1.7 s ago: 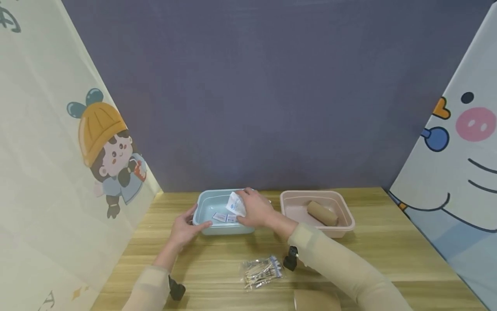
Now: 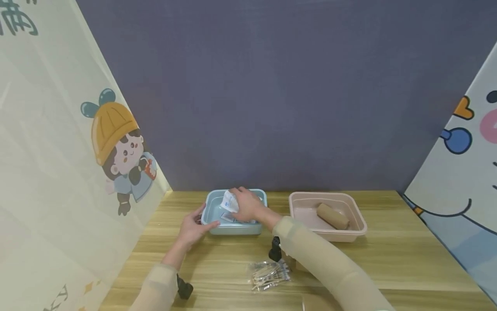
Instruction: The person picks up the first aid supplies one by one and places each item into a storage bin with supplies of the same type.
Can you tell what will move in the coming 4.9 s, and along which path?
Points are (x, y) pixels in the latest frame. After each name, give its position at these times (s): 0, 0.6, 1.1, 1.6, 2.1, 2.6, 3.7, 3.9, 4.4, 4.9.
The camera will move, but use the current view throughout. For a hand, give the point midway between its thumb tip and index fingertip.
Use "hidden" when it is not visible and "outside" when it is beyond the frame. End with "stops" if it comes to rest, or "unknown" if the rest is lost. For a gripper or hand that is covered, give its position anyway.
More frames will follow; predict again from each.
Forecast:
white and blue medical packet: (231, 203) (230, 206) (231, 213) (230, 216) (231, 216) (239, 216) stops
right hand: (231, 203) (229, 208) (230, 214) (233, 216) (234, 212) (236, 207) (241, 217) (242, 221) (247, 235) (250, 252)

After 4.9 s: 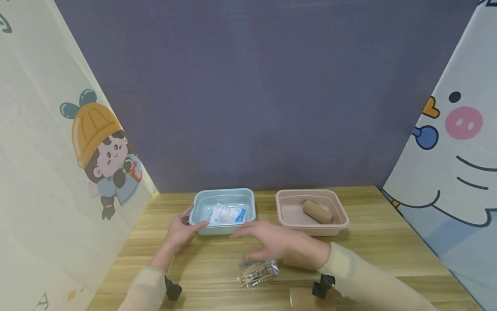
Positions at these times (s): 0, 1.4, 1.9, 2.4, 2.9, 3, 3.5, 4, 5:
clear bag of cotton swabs: (259, 272) (259, 272) (259, 272) (256, 275) (255, 275) (255, 275) (252, 270) (251, 250) (240, 218)
right hand: (239, 249) (254, 272) (255, 276) (255, 280) (257, 279) (257, 279) (257, 272) (255, 250) (242, 219)

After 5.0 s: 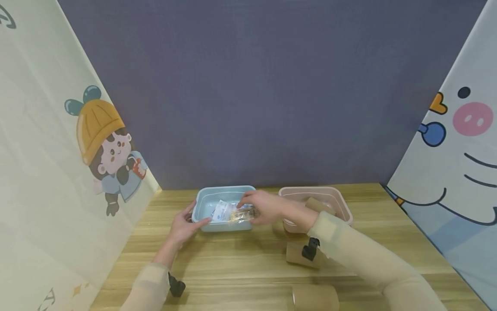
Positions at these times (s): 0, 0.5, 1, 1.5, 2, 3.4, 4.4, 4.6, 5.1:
clear bag of cotton swabs: (243, 215) (239, 210) (234, 209) (230, 205) (229, 205) (233, 208) (238, 209) stops
right hand: (245, 216) (243, 210) (237, 209) (231, 206) (230, 205) (231, 204) (249, 202) (253, 203) (267, 202)

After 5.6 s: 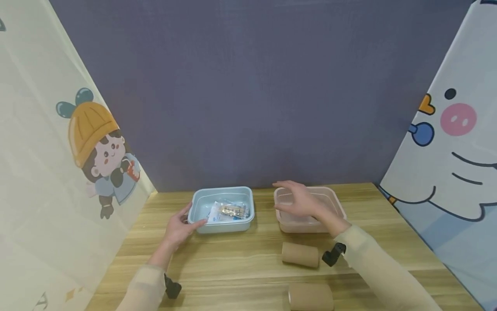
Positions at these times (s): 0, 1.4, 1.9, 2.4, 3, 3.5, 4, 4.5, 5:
left hand: (198, 213) (198, 212) (198, 212) (198, 212) (198, 212) (198, 212) (198, 212) (195, 210) (222, 206)
right hand: (277, 196) (327, 199) (331, 204) (333, 209) (335, 209) (334, 214) (337, 211) stops

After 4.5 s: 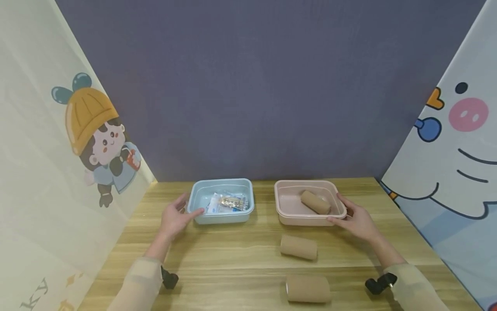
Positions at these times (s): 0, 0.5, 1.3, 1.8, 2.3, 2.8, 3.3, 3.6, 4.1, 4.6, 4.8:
brown bandage roll: (299, 247) (299, 247) (299, 247) (299, 247) (299, 247) (299, 247) (299, 247) (299, 247) (301, 248) (306, 231) (305, 224)
left hand: (195, 201) (222, 198) (281, 222) (301, 237) (304, 240) (304, 241) (306, 243) (306, 246) (306, 250) (313, 234) (311, 226)

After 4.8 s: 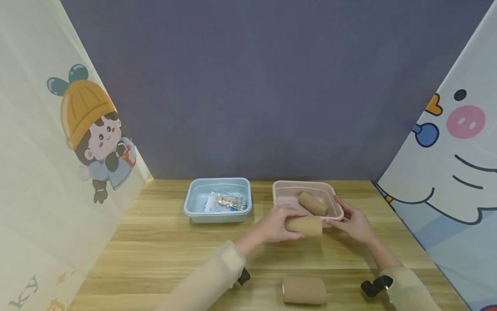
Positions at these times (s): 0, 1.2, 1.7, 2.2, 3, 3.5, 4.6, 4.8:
brown bandage roll: (303, 225) (303, 199) (303, 200) (302, 203) (299, 207) (296, 211) stops
left hand: (309, 227) (308, 199) (306, 200) (306, 203) (304, 204) (311, 199) (321, 240) (320, 248)

